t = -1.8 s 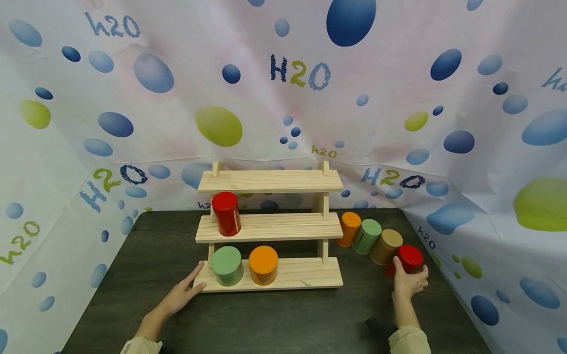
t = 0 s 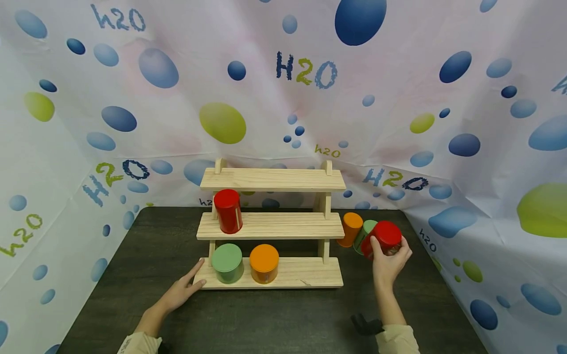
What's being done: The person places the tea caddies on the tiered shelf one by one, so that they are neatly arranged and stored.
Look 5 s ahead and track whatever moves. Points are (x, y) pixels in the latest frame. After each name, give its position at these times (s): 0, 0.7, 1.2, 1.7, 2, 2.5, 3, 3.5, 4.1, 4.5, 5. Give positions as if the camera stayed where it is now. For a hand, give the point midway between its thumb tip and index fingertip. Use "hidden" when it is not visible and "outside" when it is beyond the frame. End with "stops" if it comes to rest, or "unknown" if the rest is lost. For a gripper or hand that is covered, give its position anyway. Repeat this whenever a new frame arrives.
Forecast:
red tea caddy: (383, 239) (352, 209) (315, 205) (285, 204) (271, 208) (257, 211) (253, 211) stops
right hand: (386, 236) (356, 205) (318, 200) (286, 199) (271, 201) (257, 204) (252, 204) (252, 202) (253, 202) (253, 202) (265, 203)

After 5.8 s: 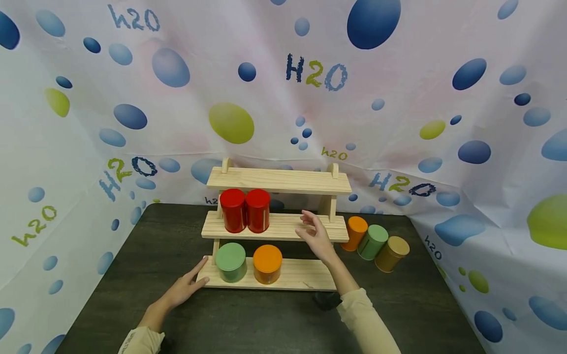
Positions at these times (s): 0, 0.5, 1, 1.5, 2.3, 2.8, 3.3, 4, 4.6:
right hand: (298, 221) (316, 227) (330, 234) (347, 243) (393, 258) (404, 254) (401, 248) stops

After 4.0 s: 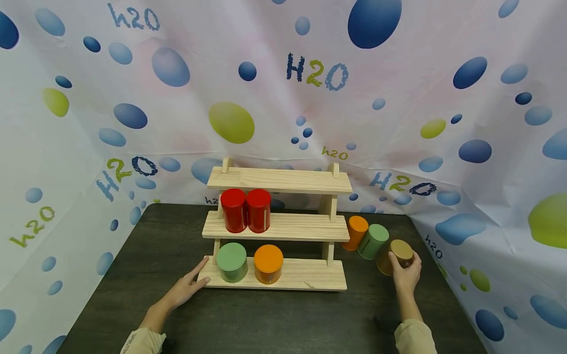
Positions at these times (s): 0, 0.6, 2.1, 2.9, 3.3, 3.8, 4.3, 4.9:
gold tea caddy: (395, 257) (395, 253) (339, 224) (305, 212) (297, 211) (294, 212) (291, 212) (289, 212)
right hand: (403, 252) (403, 249) (345, 217) (309, 204) (301, 201) (296, 203) (293, 203) (291, 203)

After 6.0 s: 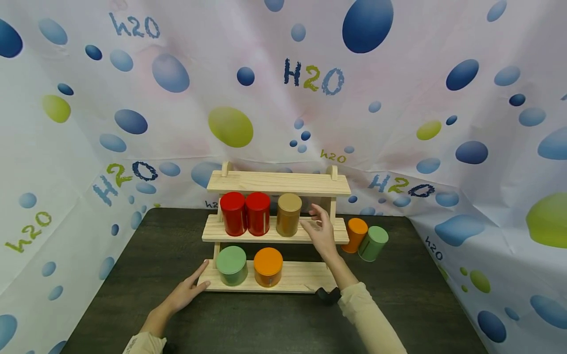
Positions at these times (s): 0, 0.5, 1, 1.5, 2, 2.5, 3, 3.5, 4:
right hand: (306, 213) (324, 221) (339, 226) (364, 232) (387, 239) (386, 240) (381, 236) stops

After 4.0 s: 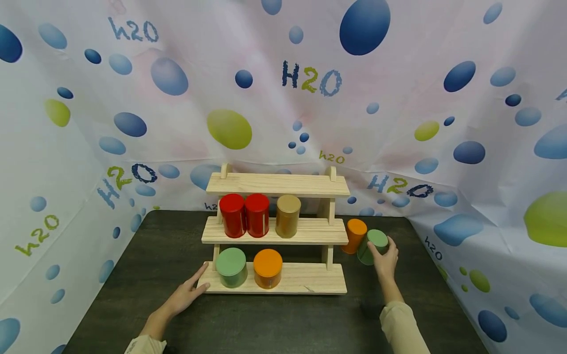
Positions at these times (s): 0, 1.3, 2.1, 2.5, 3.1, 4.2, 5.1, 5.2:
tall green tea caddy: (373, 247) (378, 233) (358, 206) (338, 188) (307, 175) (252, 168) (240, 167) (239, 166)
right hand: (380, 240) (387, 226) (365, 196) (342, 177) (309, 162) (251, 155) (240, 152) (239, 152)

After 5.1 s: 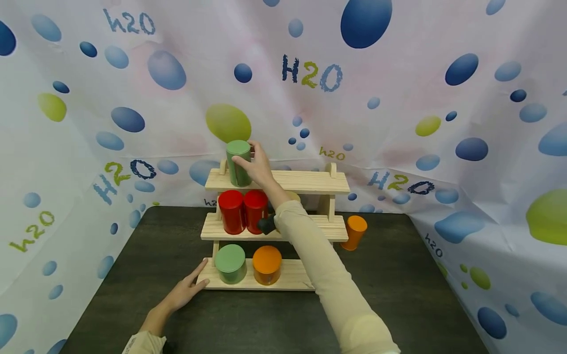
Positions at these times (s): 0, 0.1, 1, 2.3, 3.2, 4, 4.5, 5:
right hand: (239, 148) (238, 148) (237, 151) (290, 181) (336, 214) (363, 228) stops

